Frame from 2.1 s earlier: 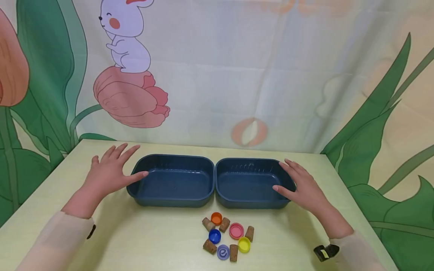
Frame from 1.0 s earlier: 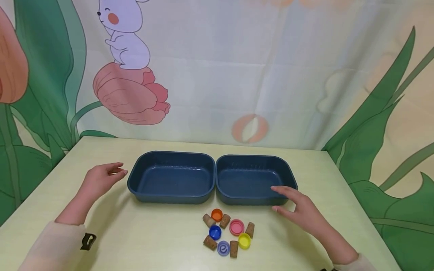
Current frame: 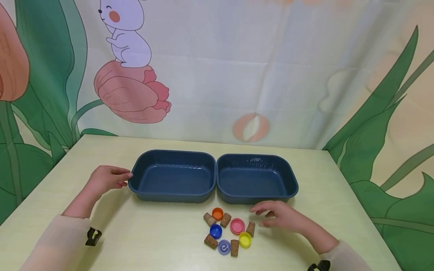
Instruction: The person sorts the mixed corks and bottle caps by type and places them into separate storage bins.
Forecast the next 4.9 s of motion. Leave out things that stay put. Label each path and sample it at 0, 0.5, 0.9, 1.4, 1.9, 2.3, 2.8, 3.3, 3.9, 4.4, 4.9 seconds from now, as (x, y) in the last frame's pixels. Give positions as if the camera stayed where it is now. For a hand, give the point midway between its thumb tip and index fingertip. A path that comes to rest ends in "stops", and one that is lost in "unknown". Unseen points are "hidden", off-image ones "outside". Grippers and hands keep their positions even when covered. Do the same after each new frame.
brown cork: (251, 229) (251, 229) (251, 229) (251, 229) (251, 229) (250, 229) (254, 224) (258, 216) (255, 199) (256, 182) (253, 166)
right hand: (245, 209) (242, 214) (243, 214) (242, 217) (242, 218) (242, 218) (246, 213) (249, 207) (248, 191) (248, 175) (246, 162)

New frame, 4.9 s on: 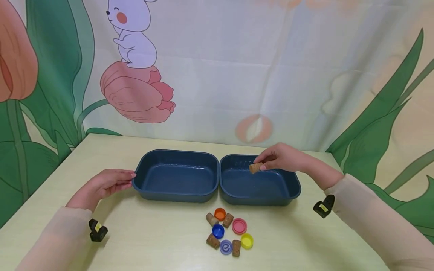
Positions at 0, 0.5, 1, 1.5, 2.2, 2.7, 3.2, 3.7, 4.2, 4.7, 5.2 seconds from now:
brown cork: (256, 167) (249, 159) (243, 155) (237, 156) (232, 164) (231, 169) (231, 173) (230, 174) stops
right hand: (249, 163) (243, 155) (237, 152) (232, 153) (227, 160) (226, 164) (225, 168) stops

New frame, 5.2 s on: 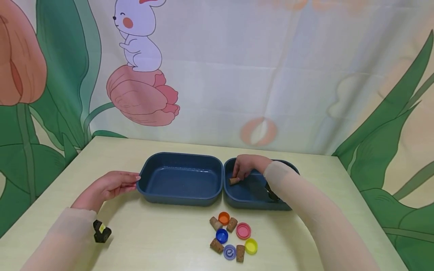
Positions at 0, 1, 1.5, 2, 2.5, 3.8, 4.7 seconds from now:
right hand: (230, 173) (234, 162) (243, 160) (250, 171) (250, 193) (243, 232) (242, 233)

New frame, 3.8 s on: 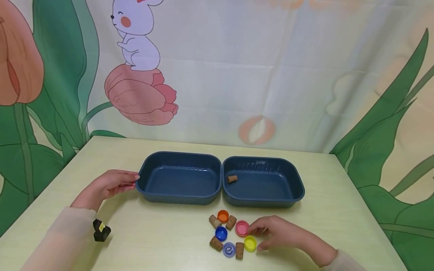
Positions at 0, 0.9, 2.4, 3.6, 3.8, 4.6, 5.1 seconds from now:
yellow bottle cap: (250, 243) (250, 243) (245, 219) (227, 159) (222, 156) (197, 145) (183, 140)
right hand: (242, 230) (241, 231) (238, 210) (222, 156) (218, 153) (195, 144) (183, 138)

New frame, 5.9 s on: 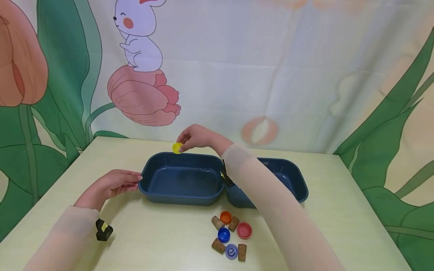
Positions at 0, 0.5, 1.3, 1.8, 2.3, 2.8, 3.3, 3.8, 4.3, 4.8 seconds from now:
yellow bottle cap: (178, 148) (175, 155) (174, 166) (175, 173) (176, 176) (177, 179) stops
right hand: (178, 146) (176, 152) (174, 161) (175, 167) (176, 170) (177, 173) (177, 174) (178, 172) (181, 164) (188, 146)

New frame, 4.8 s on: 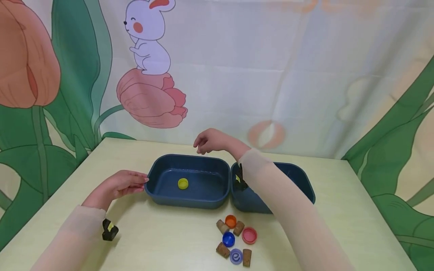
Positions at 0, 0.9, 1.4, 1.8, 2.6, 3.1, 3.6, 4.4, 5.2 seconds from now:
right hand: (194, 148) (212, 155) (220, 172) (229, 185) (243, 210) (246, 221) (243, 220) (242, 225) (246, 220)

